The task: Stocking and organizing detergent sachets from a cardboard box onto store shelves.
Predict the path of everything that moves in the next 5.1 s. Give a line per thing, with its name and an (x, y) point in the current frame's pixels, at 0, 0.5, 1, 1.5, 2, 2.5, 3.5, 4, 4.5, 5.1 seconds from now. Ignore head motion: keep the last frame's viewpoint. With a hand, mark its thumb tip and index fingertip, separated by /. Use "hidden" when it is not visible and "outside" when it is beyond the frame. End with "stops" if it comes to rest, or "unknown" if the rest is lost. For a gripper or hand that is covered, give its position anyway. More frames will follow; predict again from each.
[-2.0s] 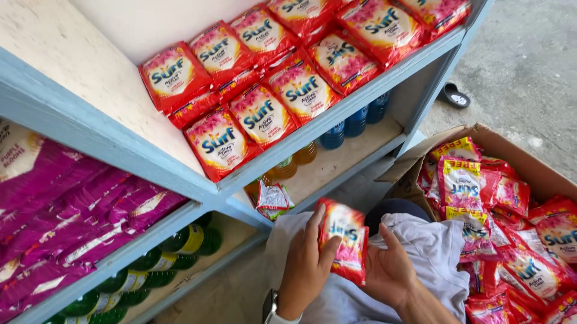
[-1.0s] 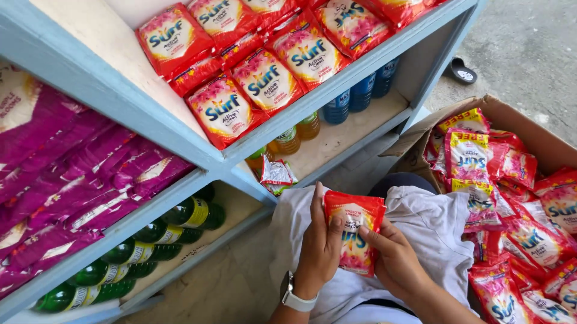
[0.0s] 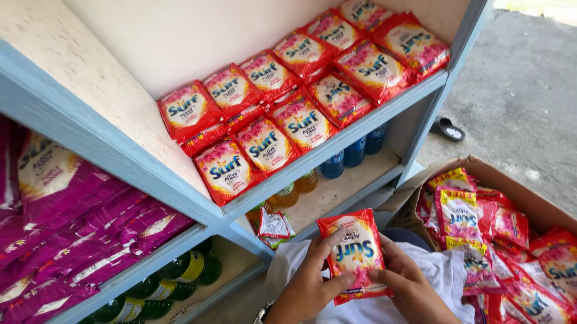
red Surf detergent sachet bundle: (354, 255) (355, 246) (352, 93) (348, 80) (346, 79) (347, 80) stops
left hand: (355, 280)/(345, 232) (359, 274)/(347, 223) (355, 119)/(332, 72) (355, 100)/(331, 68) (346, 92)/(328, 64) (370, 72)/(361, 52) (368, 108)/(341, 79) (371, 108)/(349, 75) (379, 112)/(368, 75) (379, 115)/(371, 77)
right hand: (371, 273)/(365, 236) (368, 271)/(372, 226) (369, 113)/(383, 75) (372, 101)/(377, 78) (343, 128)/(359, 80) (345, 124)/(353, 85) (416, 21)/outside (381, 52)/(383, 32) (436, 158)/(443, 131) (438, 246)/(447, 226)

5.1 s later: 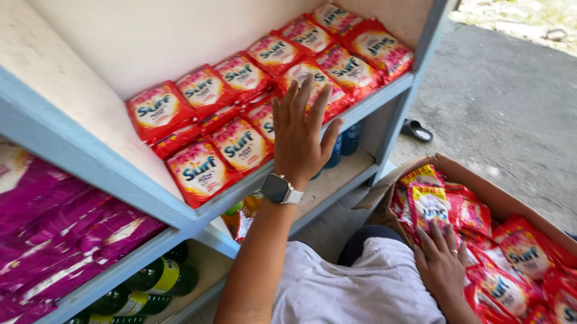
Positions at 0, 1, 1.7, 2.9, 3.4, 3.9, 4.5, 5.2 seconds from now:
red Surf detergent sachet bundle: hidden hidden (492, 252) (427, 249) (426, 239) (422, 233) (416, 232) (411, 240)
left hand: (338, 122)/(326, 87) (418, 276)/(415, 263) (468, 273)/(454, 225) (436, 246)/(430, 213) (417, 231)/(416, 219) (420, 227)/(411, 213) (425, 240)/(416, 226) (413, 258)/(408, 214)
right hand: (415, 248)/(421, 227) (475, 261)/(481, 247) (514, 249)/(517, 241) (444, 262)/(441, 242) (443, 244)/(441, 230) (434, 240)/(440, 223) (428, 244)/(430, 236) (439, 233)/(443, 226)

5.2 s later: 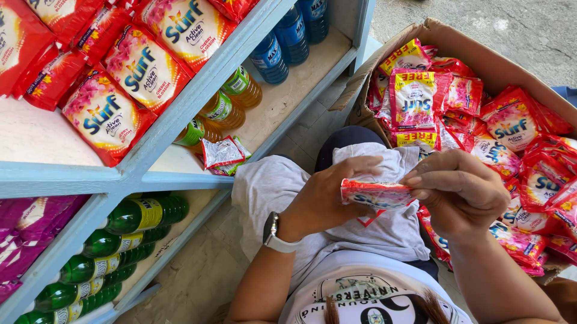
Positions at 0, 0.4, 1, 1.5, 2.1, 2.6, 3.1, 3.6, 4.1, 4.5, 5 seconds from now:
red Surf detergent sachet bundle: (377, 194) (370, 150) (368, 209) (359, 194) (355, 203) (354, 191) (340, 201) (345, 196) (318, 175) (232, 94) (197, 31)
left hand: (377, 215)/(377, 161) (363, 181)/(355, 155) (349, 193)/(360, 193) (332, 167)/(340, 156) (336, 182)/(333, 160) (350, 196)/(340, 176) (349, 198)/(339, 169) (338, 196)/(330, 164) (315, 200)/(301, 160) (233, 130)/(190, 76) (200, 47)/(172, 12)
right hand: (412, 185)/(418, 177) (379, 193)/(368, 175) (386, 176)/(362, 182) (375, 176)/(363, 171) (363, 212)/(356, 169) (382, 219)/(380, 155) (345, 216)/(343, 169) (353, 205)/(351, 171) (341, 202)/(333, 164) (268, 127)/(249, 82) (214, 51)/(202, 21)

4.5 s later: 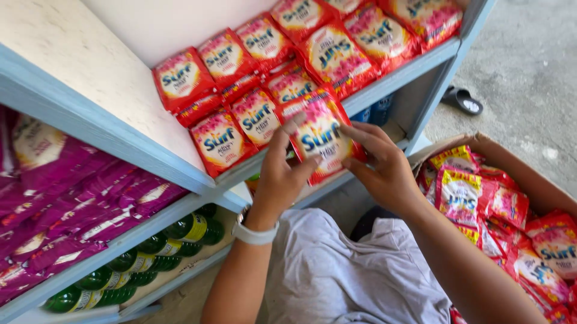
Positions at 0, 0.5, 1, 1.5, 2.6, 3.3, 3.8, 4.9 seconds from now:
red Surf detergent sachet bundle: (320, 135) (302, 89) stops
left hand: (319, 159)/(305, 115) (303, 99)/(288, 74) (302, 94)/(286, 59) (329, 101)/(302, 66) (331, 105)/(315, 93) (430, 257)/(428, 248) (464, 276)/(462, 274) (396, 280)/(403, 265)
right hand: (345, 164)/(342, 128) (321, 104)/(319, 84) (321, 116)/(316, 87) (306, 54)/(309, 27) (442, 202)/(431, 193) (492, 252)/(497, 251) (483, 294)/(493, 283) (430, 285)/(428, 282)

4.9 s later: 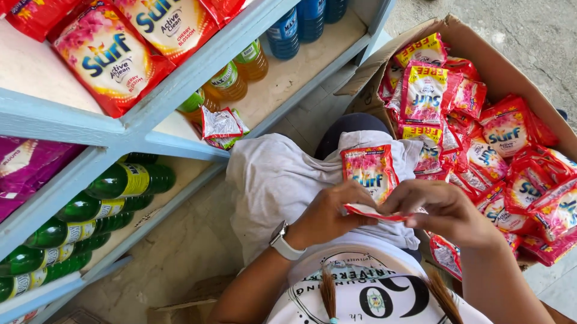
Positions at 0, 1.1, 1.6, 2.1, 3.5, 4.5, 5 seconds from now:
red Surf detergent sachet bundle: (371, 191) (342, 193) (343, 188) (342, 192) (350, 228) (336, 186) (328, 206)
left hand: (367, 223)/(374, 207) (323, 198)/(322, 173) (310, 200)/(318, 176) (335, 220)/(330, 209) (344, 250)/(347, 242) (325, 182)/(310, 188) (317, 187)/(301, 178)
right hand: (403, 224)/(400, 221) (363, 195)/(358, 181) (368, 194)/(370, 187) (371, 189)/(389, 177) (363, 144)/(322, 155) (391, 154)/(330, 149) (342, 201)/(318, 174)

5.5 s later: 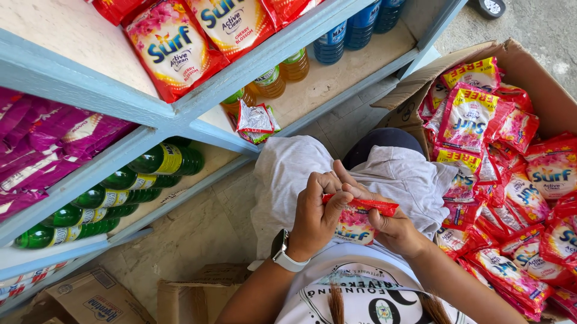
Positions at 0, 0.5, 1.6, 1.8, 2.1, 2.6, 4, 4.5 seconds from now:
red Surf detergent sachet bundle: (358, 217) (351, 208) (223, 14) stops
left hand: (350, 193)/(332, 192) (354, 227)/(348, 185) (223, 14)/outside (226, 20)/outside (230, 22)/outside (268, 7)/outside (462, 217)/(473, 217) (459, 216)/(463, 215)
right hand: (375, 214)/(345, 187) (377, 168)/(344, 163) (217, 5)/outside (230, 24)/outside (225, 25)/outside outside (473, 226)/(482, 208) (471, 223)/(483, 214)

